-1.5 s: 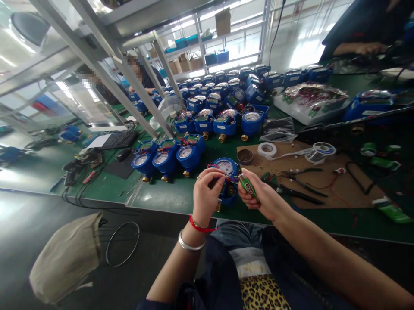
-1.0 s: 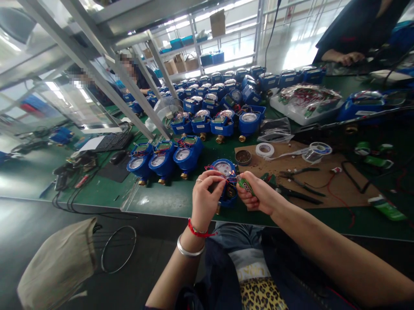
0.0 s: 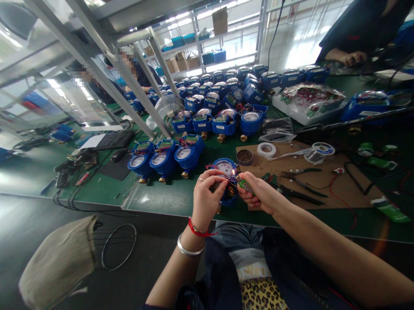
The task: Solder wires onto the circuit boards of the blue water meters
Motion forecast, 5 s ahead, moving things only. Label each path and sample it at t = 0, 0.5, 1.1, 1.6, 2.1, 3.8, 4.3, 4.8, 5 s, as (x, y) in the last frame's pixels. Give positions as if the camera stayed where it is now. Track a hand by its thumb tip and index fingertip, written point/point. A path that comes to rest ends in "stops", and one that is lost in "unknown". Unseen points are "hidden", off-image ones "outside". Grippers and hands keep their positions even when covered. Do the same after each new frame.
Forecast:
green lighter: (245, 185) (243, 185) (242, 185) (243, 182) (245, 181) hidden (250, 167) (249, 171) (244, 173)

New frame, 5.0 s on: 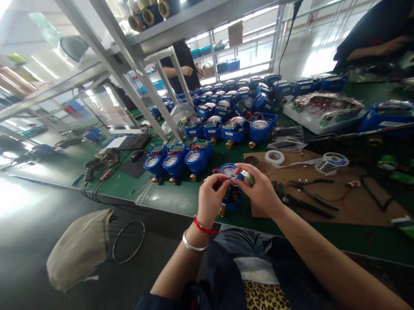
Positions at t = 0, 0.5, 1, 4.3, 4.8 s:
green lighter: (247, 177) (241, 183) (269, 188) hidden hidden
left hand: (229, 182)/(228, 180) (226, 180)/(226, 183) (221, 177)/(226, 175) unknown
right hand: (237, 180)/(235, 166) (238, 182)/(230, 171) (260, 185)/(258, 175) unknown

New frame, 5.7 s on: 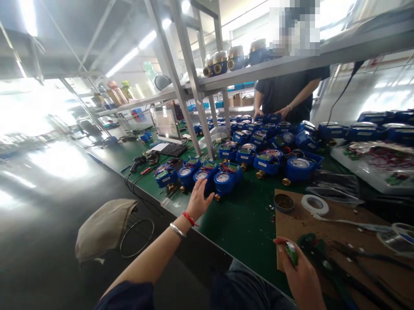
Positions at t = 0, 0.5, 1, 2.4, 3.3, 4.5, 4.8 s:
green lighter: (291, 253) (289, 252) (290, 253) (291, 265) (261, 249) (243, 233) (244, 233)
blue water meter: (226, 179) (228, 177) (235, 188) (248, 216) (247, 212) stops
left hand: (212, 193)/(207, 180) (229, 183)/(220, 173) (238, 195)/(227, 182) (230, 197)/(234, 197) (244, 220)/(243, 215) (231, 217)/(233, 217) (232, 218)/(233, 218)
right hand: (281, 248)/(278, 243) (281, 246)/(277, 241) (283, 246)/(277, 240) (283, 262)/(282, 259) (262, 240)/(251, 247) (243, 221)/(243, 232) (244, 220)/(242, 231)

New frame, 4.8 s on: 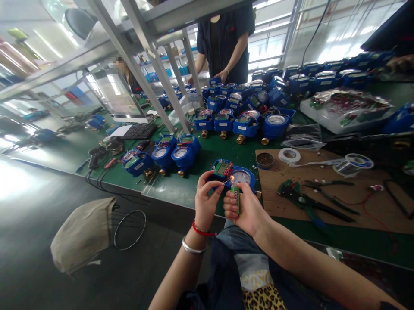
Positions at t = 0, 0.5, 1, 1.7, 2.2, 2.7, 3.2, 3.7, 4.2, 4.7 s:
green lighter: (235, 197) (236, 198) (234, 201) (235, 200) (236, 200) (237, 200) (236, 200) (237, 203) (246, 174) (241, 173)
left hand: (221, 186)/(223, 186) (222, 187)/(224, 187) (222, 187)/(223, 187) (222, 187)/(223, 187) (222, 187)/(224, 187) (223, 188)/(224, 187) (223, 188)/(225, 188) (222, 188)/(224, 188) (233, 181)/(228, 177) (232, 177)/(234, 178)
right hand: (233, 185)/(234, 196) (233, 186)/(234, 196) (230, 188)/(232, 199) (232, 187)/(234, 198) (234, 186)/(235, 198) (235, 186)/(234, 197) (234, 186)/(234, 198) (235, 184)/(233, 203) (241, 176)/(236, 172) (238, 176)/(236, 178)

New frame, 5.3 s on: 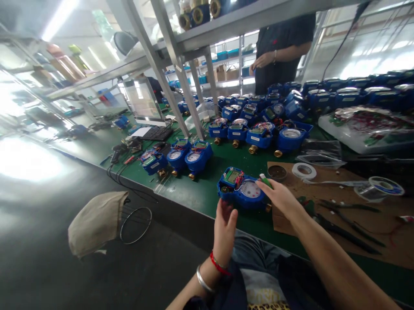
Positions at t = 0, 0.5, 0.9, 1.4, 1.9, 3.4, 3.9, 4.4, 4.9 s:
green lighter: (266, 181) (253, 183) (247, 166) (255, 164) (258, 165) (255, 209) (255, 212) (254, 215) (258, 217)
blue water meter: (243, 190) (238, 181) (232, 167) (239, 166) (241, 164) stops
blue water meter: (197, 158) (197, 158) (196, 156) (200, 166) (211, 182) (214, 180) (214, 180) (213, 185) (210, 186)
left hand: (232, 209)/(223, 197) (222, 177)/(223, 172) (198, 161)/(191, 153) (206, 173)/(196, 162) (221, 196)/(208, 179) (194, 193)/(196, 190) unknown
right hand: (257, 183)/(257, 185) (241, 187)/(249, 189) (237, 167)/(243, 170) (244, 163)/(250, 168) (248, 163)/(252, 169) (248, 210)/(250, 217) unknown

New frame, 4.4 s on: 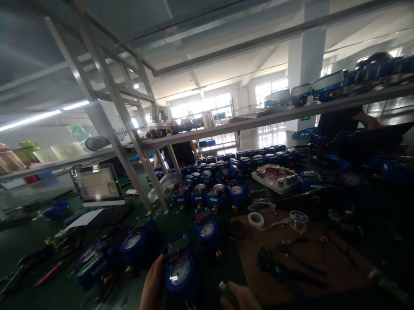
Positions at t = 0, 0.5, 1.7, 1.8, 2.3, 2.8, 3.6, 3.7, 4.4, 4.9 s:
green lighter: (228, 294) (230, 295) (232, 281) (225, 279) (201, 290) (199, 287) (198, 289) (197, 288) (195, 293) (193, 296)
blue water meter: (179, 270) (176, 272) (196, 272) (195, 272) stops
left hand: (164, 262)/(163, 257) (161, 285)/(160, 285) (182, 304)/(186, 301) (176, 309)/(173, 302) (181, 276)/(181, 274) (178, 285)/(180, 284) unknown
right hand: (225, 301)/(228, 304) (226, 298)/(230, 307) (224, 285)/(226, 296) (219, 285)/(220, 294) (196, 266)/(200, 302) (194, 276)/(199, 293) (194, 277)/(195, 296) (194, 277)/(194, 296) (191, 279)/(192, 300) (190, 282)/(189, 303)

